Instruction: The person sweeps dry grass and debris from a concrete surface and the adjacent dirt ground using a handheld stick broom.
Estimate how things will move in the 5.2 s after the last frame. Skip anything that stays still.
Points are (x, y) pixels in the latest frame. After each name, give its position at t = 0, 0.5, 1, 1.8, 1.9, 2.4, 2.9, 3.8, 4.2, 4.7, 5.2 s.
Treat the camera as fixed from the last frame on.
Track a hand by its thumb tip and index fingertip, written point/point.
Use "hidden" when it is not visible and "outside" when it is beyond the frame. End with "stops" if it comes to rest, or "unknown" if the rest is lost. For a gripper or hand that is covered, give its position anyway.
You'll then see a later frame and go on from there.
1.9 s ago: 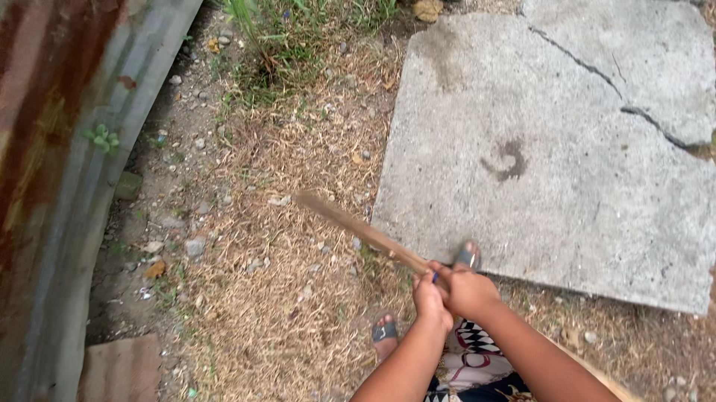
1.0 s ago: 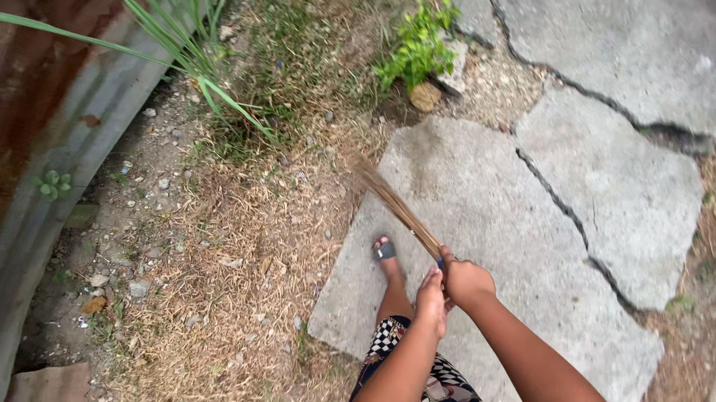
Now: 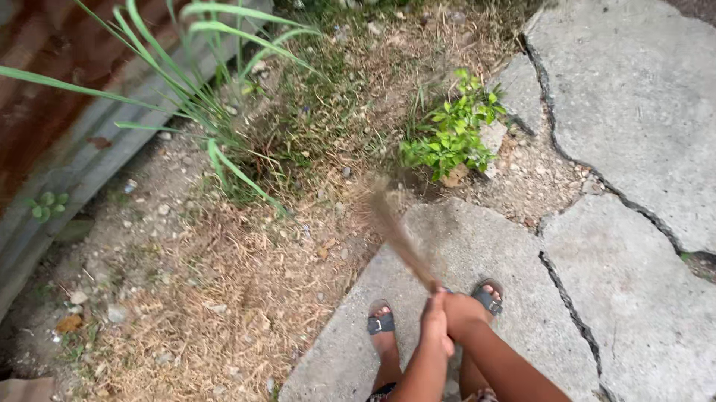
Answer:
stick broom with blue binding: (428, 281) (441, 277) (433, 285) (439, 276) (426, 281) (431, 268) (428, 264) (445, 238) (443, 268) (503, 255) (562, 245)
left hand: (438, 288)/(449, 291) (453, 286)/(459, 282) (449, 283)/(461, 287) (451, 283)/(467, 288) (435, 286)/(452, 290) (453, 271)/(461, 274) (453, 255)/(465, 257) (467, 233)/(480, 242) (454, 271)/(471, 282) (523, 262)/(524, 269) (582, 253)/(588, 263)
right hand: (442, 311)/(445, 311) (459, 307)/(461, 298) (466, 307)/(457, 290) (466, 310)/(461, 291) (444, 312)/(446, 307) (457, 302)/(456, 290) (456, 282)/(458, 270) (475, 269)/(477, 266) (465, 292)/(469, 278) (525, 282)/(533, 267) (577, 253)/(593, 258)

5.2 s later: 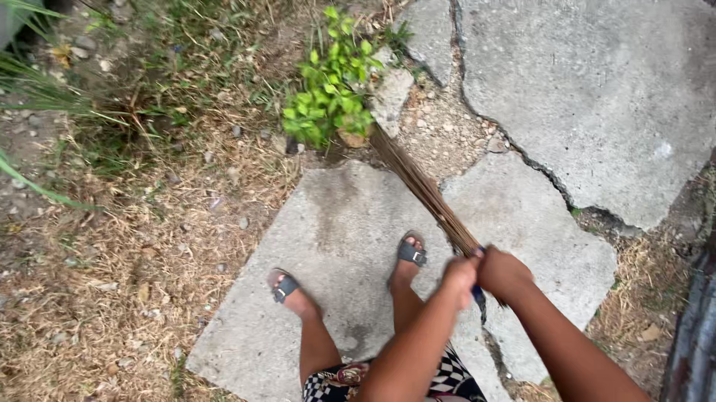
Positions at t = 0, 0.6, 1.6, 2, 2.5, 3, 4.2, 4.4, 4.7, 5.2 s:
stick broom with blue binding: (464, 243) (532, 226) (449, 228) (411, 269) (358, 297) (335, 274) (313, 239) (328, 247) (363, 263) (352, 264)
large round brown dry leaf: (355, 134) (423, 133) (244, 135) stops
small black piece of debris: (291, 145) (291, 145) (291, 145) (257, 165) (236, 177) (215, 210) stops
left hand: (480, 250)/(484, 257) (547, 235)/(550, 232) (458, 238)/(464, 235) (420, 267)/(425, 266) (369, 289)/(379, 276) (349, 276)/(359, 269) (322, 231)/(337, 229) (337, 233)/(346, 235) (338, 204)/(319, 196) (335, 203)/(319, 190)
right hand: (476, 257)/(488, 258) (557, 244)/(561, 237) (463, 247)/(470, 238) (451, 293)/(446, 272) (380, 298)/(384, 286) (366, 290)/(372, 282) (345, 248)/(341, 235) (360, 253)/(356, 241) (386, 282)/(383, 260) (375, 274)/(366, 258)

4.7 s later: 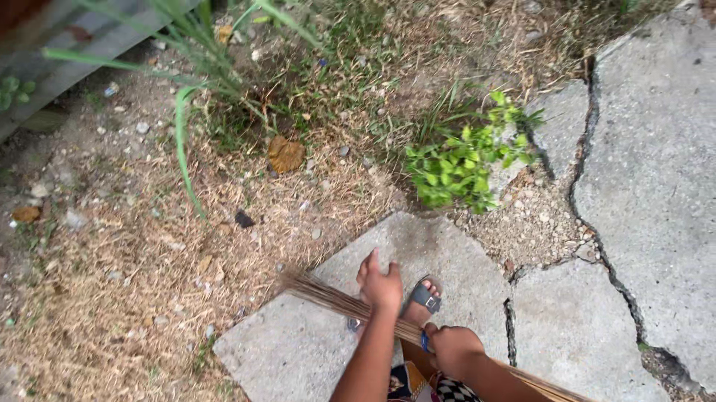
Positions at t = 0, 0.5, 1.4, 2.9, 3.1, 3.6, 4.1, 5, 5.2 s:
stick broom with blue binding: (412, 333) (398, 331) (382, 305) (468, 340) (410, 367) (449, 297) (494, 250) (432, 243) (398, 285)
large round brown dry leaf: (285, 154) (285, 154) (285, 154) (285, 154) (285, 154) (285, 154) (285, 154) (353, 175) (310, 200)
left hand: (394, 263)/(374, 250) (387, 260)/(371, 243) (430, 365)/(424, 376) (436, 325)/(397, 303) (438, 352)/(392, 342) (455, 309)/(434, 307) (505, 258)/(489, 255) (443, 251)/(461, 251) (409, 280)/(423, 272)
right hand: (436, 361)/(435, 334) (423, 348)/(414, 327) (400, 326)/(400, 306) (480, 373)/(486, 360) outside/(465, 374) (462, 313)/(468, 305) (495, 274)/(504, 267) (458, 273)/(458, 260) (421, 290)/(428, 283)

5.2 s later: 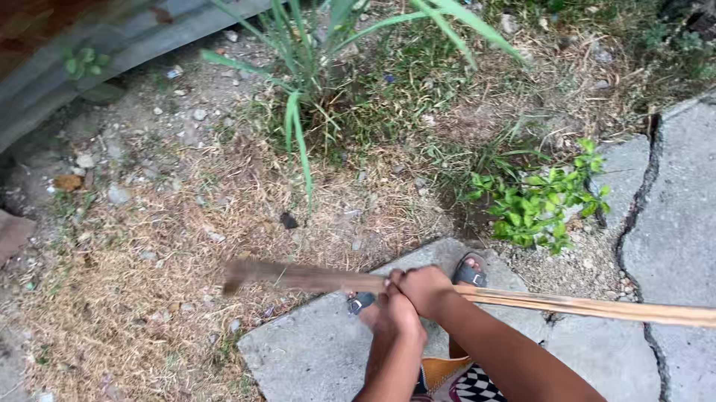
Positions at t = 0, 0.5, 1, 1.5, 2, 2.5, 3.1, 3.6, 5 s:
stick broom with blue binding: (377, 285) (378, 252) (354, 271) (328, 274) (335, 306) (330, 328) (292, 339) (384, 262) (422, 190)
large round brown dry leaf: (275, 210) (85, 313) stops
left hand: (389, 279)/(403, 271) (389, 247)/(404, 260) (369, 277)/(386, 278) (341, 276)/(353, 276) (345, 307)/(356, 301) (340, 315)/(357, 309) (298, 335)/(313, 314) (392, 266)/(408, 267) (431, 197)/(441, 195)
right hand: (399, 289)/(406, 283) (392, 268)/(396, 258) (365, 287)/(367, 277) (344, 295)/(349, 284) (356, 321)/(359, 306) (358, 330)/(359, 316) (311, 335)/(308, 321) (396, 287)/(403, 275) (440, 205)/(447, 201)

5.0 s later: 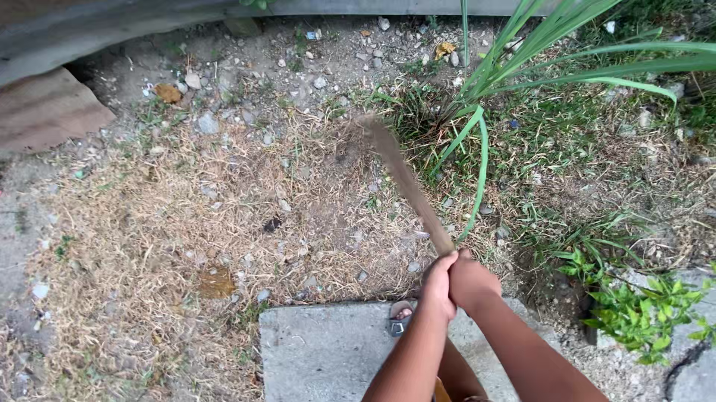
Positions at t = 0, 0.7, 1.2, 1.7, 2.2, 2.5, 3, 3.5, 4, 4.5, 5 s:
stick broom with blue binding: (443, 243) (392, 212) (343, 265) (340, 223) (417, 285) (383, 282) (357, 281) (428, 308) (443, 330) (455, 332) (504, 307)
left hand: (449, 254)/(459, 255) (398, 216)/(413, 222) (358, 261)/(370, 258) (350, 226)/(364, 223) (432, 297)/(436, 304) (394, 283)/(404, 281) (367, 279)/(385, 281) (436, 317)/(447, 322) (451, 336)/(466, 347) (466, 336)/(483, 347) (465, 316)/(471, 328)
right hand: (456, 267)/(463, 264) (400, 235)/(409, 227) (368, 280)/(374, 275) (357, 237)/(364, 231) (420, 318)/(428, 306) (403, 289)/(410, 286) (376, 299)/(381, 294) (433, 329)/(442, 321) (464, 349)/(468, 345) (478, 354)/(485, 348) (497, 335)/(510, 333)

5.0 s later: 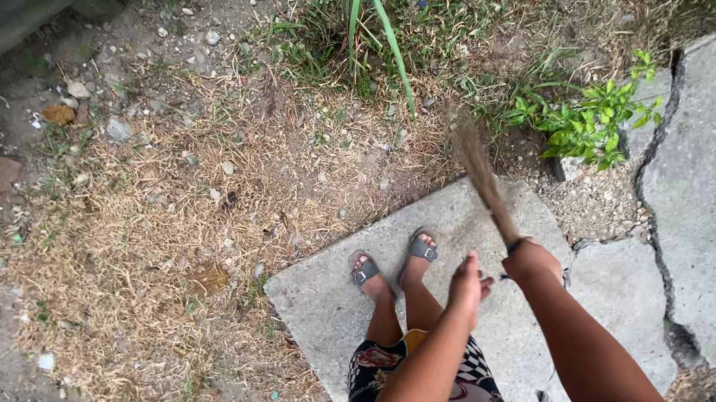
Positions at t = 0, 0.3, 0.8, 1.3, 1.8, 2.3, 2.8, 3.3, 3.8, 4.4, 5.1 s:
stick broom with blue binding: (508, 232) (476, 287) (447, 245) (475, 258) (454, 235) (439, 243) (449, 230) (516, 220) (511, 241) (539, 228) (556, 208)
left hand: (471, 255)/(480, 263) (462, 279)/(477, 293) (456, 259)/(468, 260) (482, 264)/(496, 271) (466, 242)/(476, 238) (451, 238)/(457, 233) (462, 232)/(473, 226) (511, 231)/(490, 236) (523, 250)/(523, 250) (541, 242)/(524, 238) (533, 239)/(515, 242)
right hand: (507, 262)/(521, 256) (498, 300)/(503, 290) (466, 261)/(472, 261) (485, 291)/(492, 281) (480, 257)/(483, 244) (463, 248)/(470, 240) (478, 234)/(477, 224) (518, 244)/(535, 234) (521, 261)/(529, 258) (545, 246)/(556, 244) (550, 231)/(570, 226)

